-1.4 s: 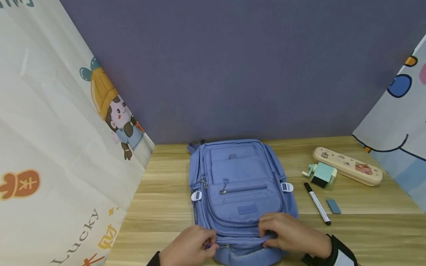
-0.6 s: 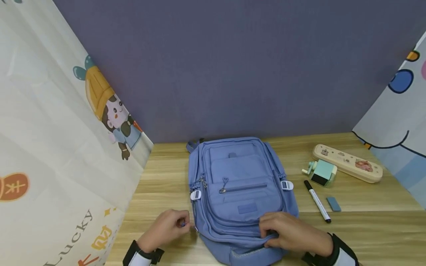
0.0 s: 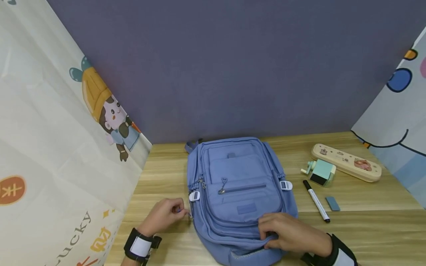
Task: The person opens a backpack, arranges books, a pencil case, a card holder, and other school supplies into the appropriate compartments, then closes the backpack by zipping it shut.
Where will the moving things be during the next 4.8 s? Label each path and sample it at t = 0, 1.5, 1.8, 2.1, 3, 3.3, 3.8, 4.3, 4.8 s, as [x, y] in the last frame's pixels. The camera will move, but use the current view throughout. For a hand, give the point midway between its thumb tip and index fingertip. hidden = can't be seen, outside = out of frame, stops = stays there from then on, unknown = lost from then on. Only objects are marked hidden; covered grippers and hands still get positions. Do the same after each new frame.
left hand: [184, 215] [195, 182] [202, 182] [201, 185] [200, 201] [201, 210] [204, 220] [200, 213] [203, 208]
right hand: [267, 249] [243, 202] [216, 179] [206, 177] unknown

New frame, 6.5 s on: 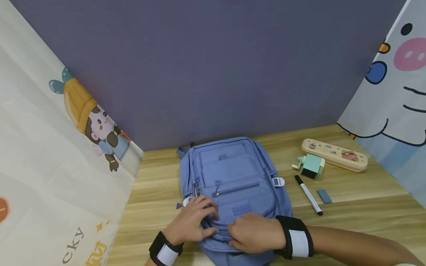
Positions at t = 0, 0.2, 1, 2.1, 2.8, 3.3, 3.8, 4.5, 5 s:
left hand: [217, 226] [225, 235] [224, 228] [223, 217] [219, 216] [220, 217] [219, 215] [216, 215] [214, 228]
right hand: [237, 246] [235, 247] [252, 241] [281, 225] [290, 200] [284, 189] [284, 185] [277, 184] unknown

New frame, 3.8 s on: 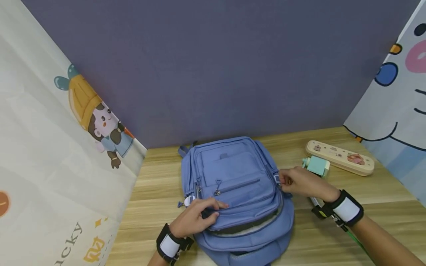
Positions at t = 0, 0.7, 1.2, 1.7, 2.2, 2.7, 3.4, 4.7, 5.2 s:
mint green pencil sharpener: [317, 166] [317, 166] [317, 166] [317, 166] [314, 166] [312, 167] [310, 168] [237, 203] [218, 199]
left hand: [220, 216] [217, 215] [215, 228] [217, 224] [219, 217] [213, 192] [211, 163] [210, 159] [212, 160]

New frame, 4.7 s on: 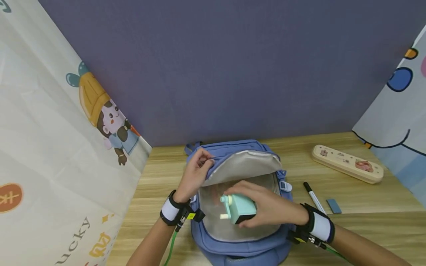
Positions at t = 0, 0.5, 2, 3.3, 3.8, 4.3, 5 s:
blue backpack: [240, 201] [240, 201] [239, 202] [234, 208] stops
mint green pencil sharpener: [240, 208] [220, 201] [213, 194] stops
cream pencil case: [348, 163] [348, 163] [348, 163] [348, 173] [348, 173] [344, 168] [291, 162]
left hand: [213, 161] [216, 162] [217, 165] [213, 174] [213, 175] [212, 174] [212, 171]
right hand: [234, 211] [217, 204] [226, 203] [342, 163] [352, 170] [348, 165] [303, 166]

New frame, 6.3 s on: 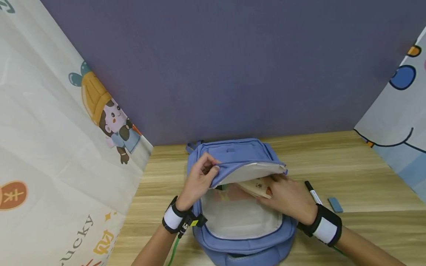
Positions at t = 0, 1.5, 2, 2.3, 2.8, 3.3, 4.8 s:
cream pencil case: [261, 188] [249, 195] [255, 201] [255, 201] hidden hidden hidden
left hand: [219, 167] [220, 175] [220, 178] [225, 192] [229, 215] [239, 190] [237, 190]
right hand: [262, 191] [250, 196] [271, 200] [294, 182] [282, 183] [281, 181] [277, 174]

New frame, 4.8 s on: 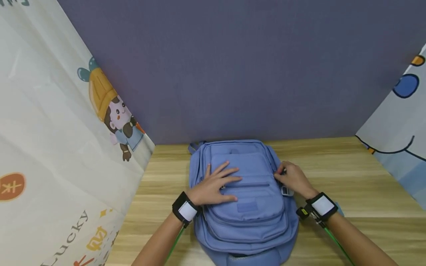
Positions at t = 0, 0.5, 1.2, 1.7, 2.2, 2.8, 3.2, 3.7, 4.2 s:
right hand: [280, 176] [277, 174] [285, 184] [290, 202] [295, 221] [294, 236] [288, 243] [264, 246] [271, 241]

